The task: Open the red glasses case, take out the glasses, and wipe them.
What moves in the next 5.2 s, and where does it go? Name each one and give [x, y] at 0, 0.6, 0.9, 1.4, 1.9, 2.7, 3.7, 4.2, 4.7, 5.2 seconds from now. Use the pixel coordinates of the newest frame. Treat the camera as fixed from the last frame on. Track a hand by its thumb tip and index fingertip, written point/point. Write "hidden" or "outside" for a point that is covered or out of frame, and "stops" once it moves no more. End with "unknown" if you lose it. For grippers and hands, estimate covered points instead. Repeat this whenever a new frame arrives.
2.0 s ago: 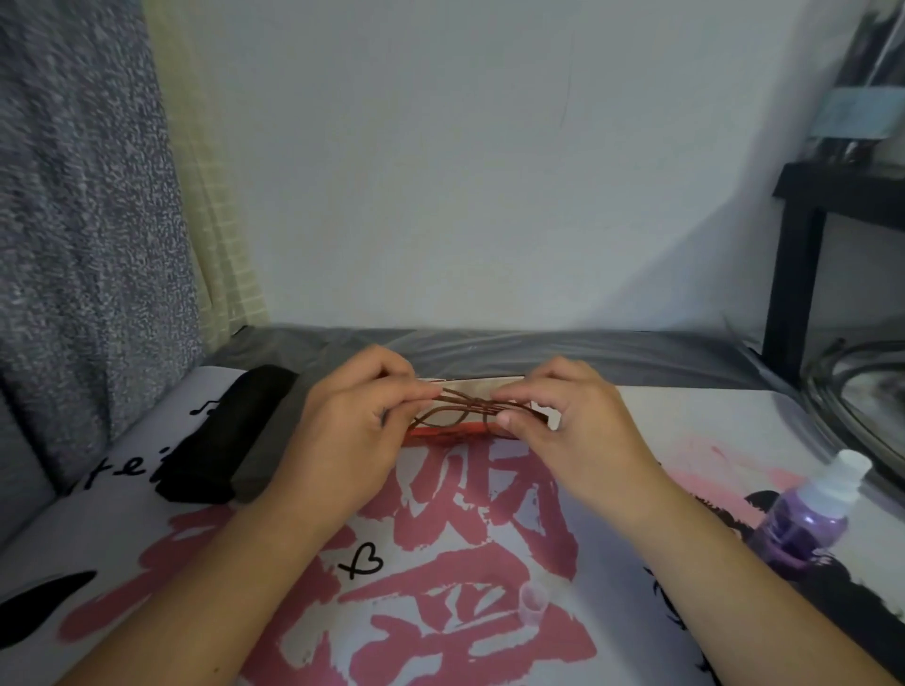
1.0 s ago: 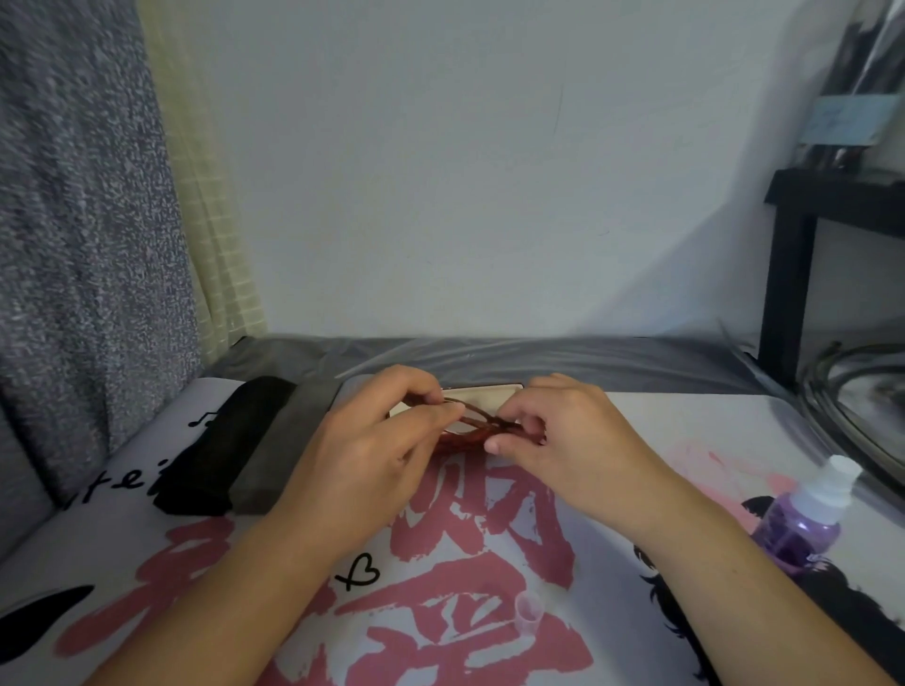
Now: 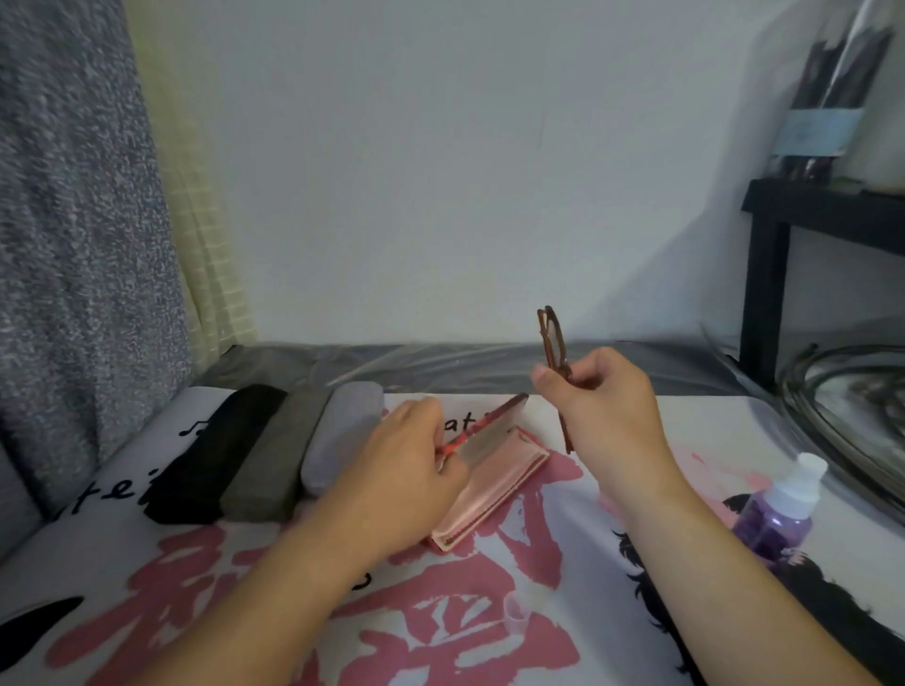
brown-framed glasses: [560, 369] [484, 427] [475, 465] [473, 466] [478, 442] [492, 440] [477, 426] [479, 421] [473, 463] [473, 463]
red glasses case: [484, 478] [477, 479] [469, 477] stops
left hand: [450, 446]/[432, 450] [467, 438]/[448, 445] [463, 433]/[447, 448] [460, 435]/[449, 449] [463, 435]/[451, 451] [459, 437]/[451, 449] [465, 436]/[454, 450] [461, 437]/[451, 454] [444, 435]/[441, 445] [450, 441]/[461, 429]
right hand: [538, 364]/[565, 389] [470, 417]/[490, 444] [467, 427]/[486, 456] [456, 442]/[488, 470] [473, 440]/[487, 459] [493, 449]/[513, 465] [463, 428]/[472, 455] [467, 427]/[471, 454] [516, 401]/[521, 435] [521, 426]/[504, 429]

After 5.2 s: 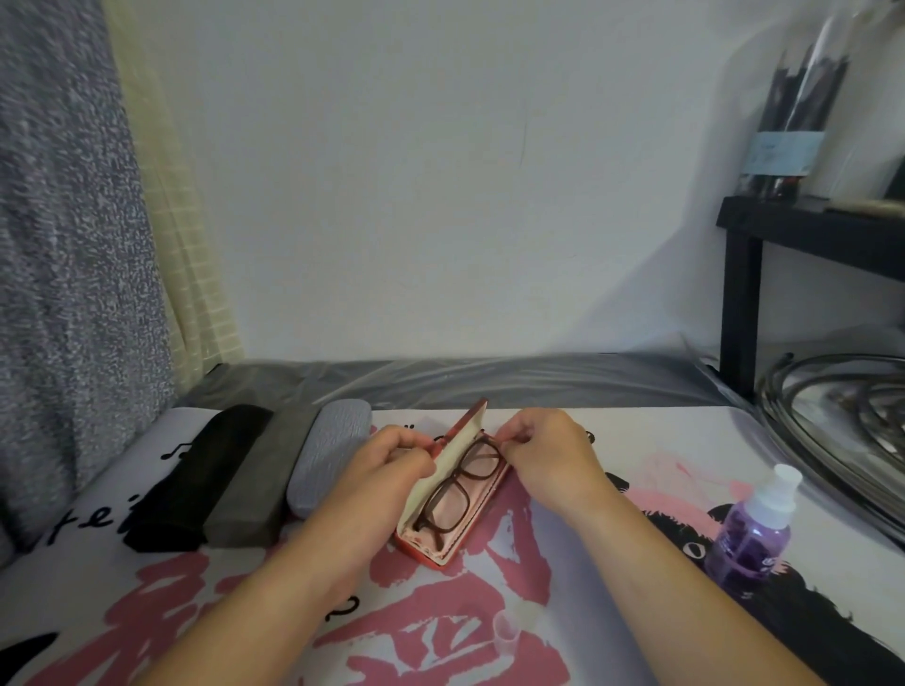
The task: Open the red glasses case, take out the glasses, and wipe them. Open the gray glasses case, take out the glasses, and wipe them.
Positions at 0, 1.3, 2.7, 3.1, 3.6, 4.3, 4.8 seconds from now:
red glasses case: [451, 492] [453, 495] [467, 471] [471, 433] [758, 374] [756, 464] [756, 464]
purple spray bottle: [752, 535] [752, 535] [752, 535] [752, 535] [752, 535] [730, 533] [207, 578]
left hand: [438, 459]/[448, 447] [441, 461]/[450, 447] [470, 510]/[460, 458] [453, 476]/[450, 427] [454, 491]/[490, 478] [546, 650]/[541, 626] [52, 635]/[81, 612]
right hand: [509, 441]/[492, 445] [533, 435]/[515, 430] [508, 389]/[490, 408] [515, 420]/[486, 380] [781, 425]/[773, 395] [695, 565]/[707, 566] [144, 672]/[169, 641]

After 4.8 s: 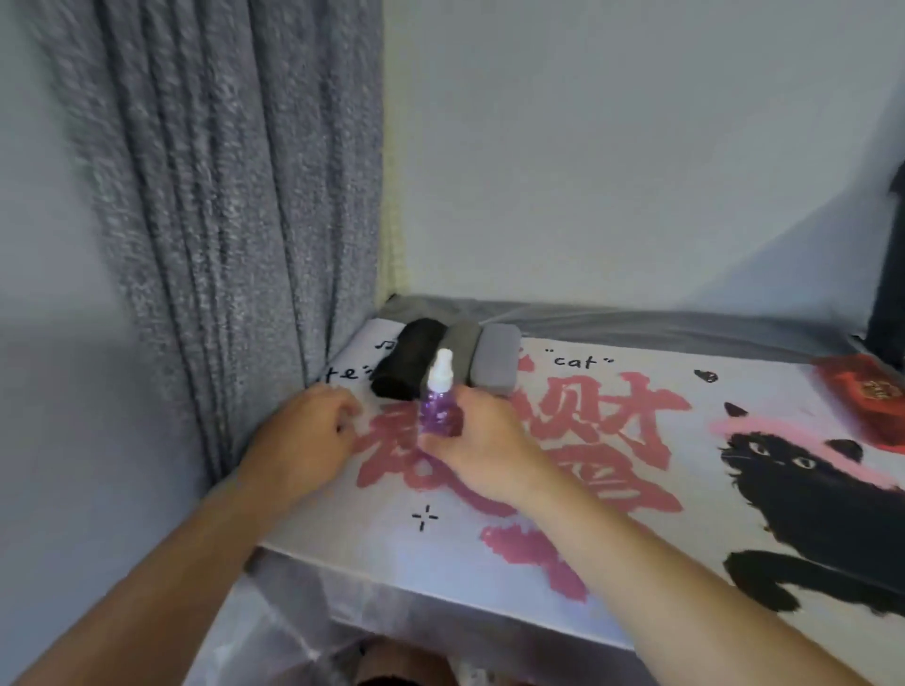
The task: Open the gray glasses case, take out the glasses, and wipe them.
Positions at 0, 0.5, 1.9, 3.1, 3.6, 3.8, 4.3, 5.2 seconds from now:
light gray rounded glasses case: [495, 358] [495, 358] [668, 409] [645, 404] [632, 381] [629, 380] [622, 376] [611, 342]
purple spray bottle: [438, 403] [386, 404] stops
thin metal-framed glasses: hidden hidden hidden [674, 383] [674, 383] [660, 376] [662, 355] [660, 349]
left hand: [344, 425]/[356, 417] [347, 433]/[346, 403] [621, 418]/[614, 393] [623, 434]/[621, 338] [622, 408]/[585, 317] [618, 409]/[583, 317] [612, 403]/[568, 314] [612, 380]/[615, 363]
right hand: [417, 437]/[426, 427] [398, 427]/[405, 390] [657, 431]/[680, 384] [674, 390]/[663, 392] [694, 360]/[696, 367] [667, 397]/[682, 397] [708, 356]/[706, 362] [705, 359]/[697, 362]

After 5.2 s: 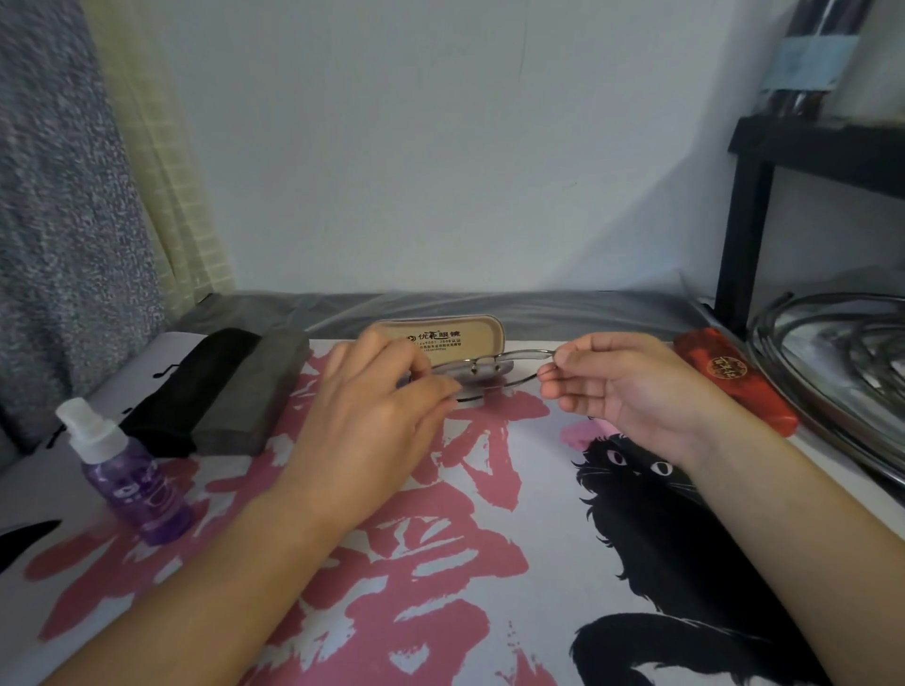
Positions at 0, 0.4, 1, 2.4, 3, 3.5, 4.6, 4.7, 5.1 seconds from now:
light gray rounded glasses case: [441, 351] [441, 351] [441, 351] [461, 377] [408, 346] [402, 337] stops
thin metal-framed glasses: [484, 365] [492, 370] [504, 426] stops
magenta cleaning cloth: hidden hidden hidden [448, 390] [555, 360] [607, 344] [549, 382] [558, 387] [558, 323]
left hand: [445, 401]/[450, 376] [424, 410]/[448, 392] [417, 434]/[449, 455] [435, 400]/[421, 344] [389, 365]/[369, 331] [385, 358]/[384, 319] [476, 368]/[482, 368] [462, 341]/[471, 344] [488, 273]/[491, 249]
right hand: [555, 359]/[548, 364] [561, 368]/[556, 368] [574, 422]/[547, 404] [520, 394]/[517, 401] [585, 304]/[586, 328] [587, 281]/[618, 298] [535, 290]/[535, 302] [547, 380]/[525, 342] [608, 282]/[590, 285]

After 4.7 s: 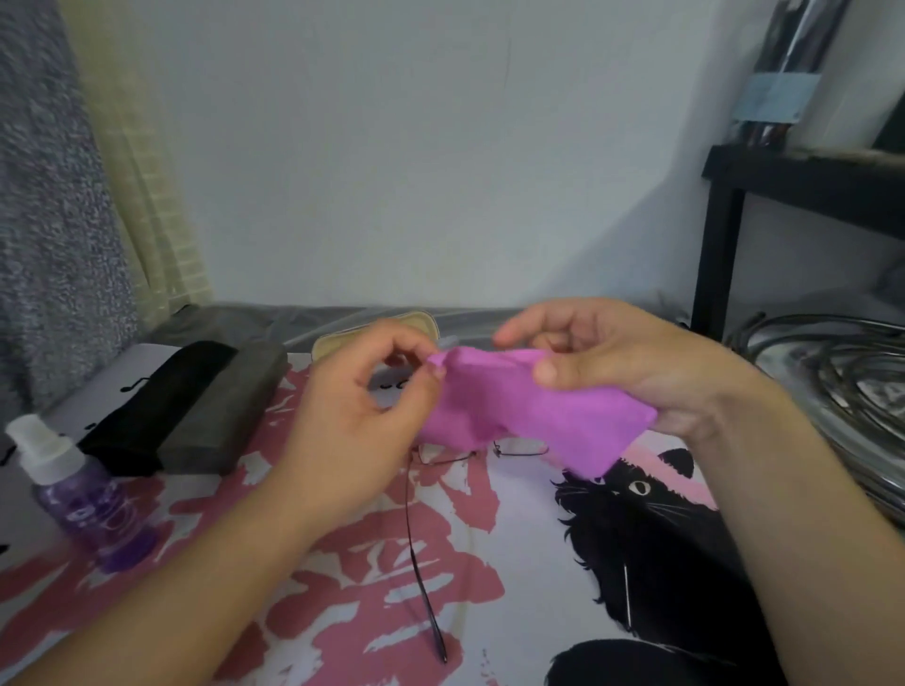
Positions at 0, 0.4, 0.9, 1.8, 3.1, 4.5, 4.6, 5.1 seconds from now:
purple spray bottle: [85, 499] [85, 499] [85, 499] [85, 499] [85, 499] [592, 375] [603, 374] [554, 418]
thin metal-framed glasses: [485, 450] [485, 450] [485, 450] [485, 455] [128, 593] [474, 356] [472, 363] [464, 349]
magenta cleaning cloth: [534, 406] [543, 339] [435, 385] stops
left hand: [440, 358]/[448, 361] [468, 289]/[472, 265] [356, 310]/[383, 282] [408, 472]/[428, 464] outside [410, 340]/[420, 338] [412, 350]/[421, 347] [398, 346]/[401, 348]
right hand: [524, 398]/[503, 359] [586, 300]/[569, 303] [518, 368]/[514, 337] [553, 384]/[537, 374] [358, 437]/[335, 437] [568, 359]/[576, 368] [581, 354]/[584, 363] [556, 367]/[538, 356]

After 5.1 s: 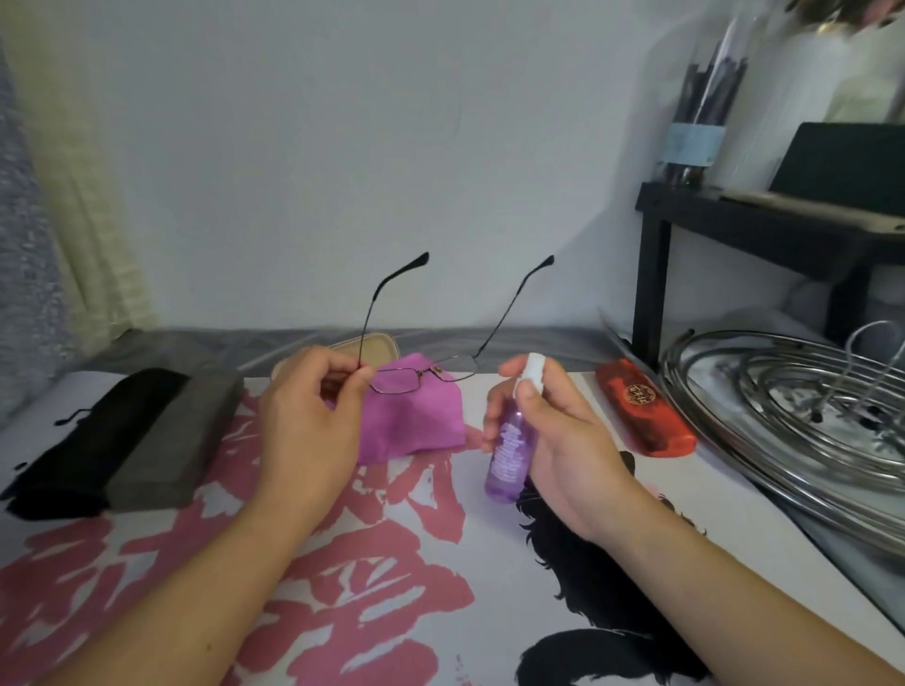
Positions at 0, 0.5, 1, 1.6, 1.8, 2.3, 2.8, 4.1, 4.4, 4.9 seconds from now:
purple spray bottle: [513, 434] [498, 457] [535, 476] [535, 484] [571, 516] [584, 539] [649, 520] hidden hidden [581, 502]
thin metal-framed glasses: [428, 372] [448, 379] [475, 402] [465, 419] [494, 485] [505, 489] [501, 487] [462, 390] [463, 392] [467, 395]
left hand: [363, 370]/[366, 372] [388, 383]/[388, 385] [427, 401]/[415, 414] [417, 414]/[404, 425] [444, 464]/[429, 470] [453, 487]/[441, 487] [454, 484]/[443, 486] [395, 414]/[390, 420] stops
right hand: [514, 387]/[498, 377] [477, 410]/[470, 450] [502, 379]/[504, 471] [476, 387]/[500, 476] [501, 416]/[538, 510] [509, 449]/[549, 536] [571, 429]/[619, 520] [445, 420]/[469, 513] [458, 419]/[490, 507] [592, 400]/[566, 498]

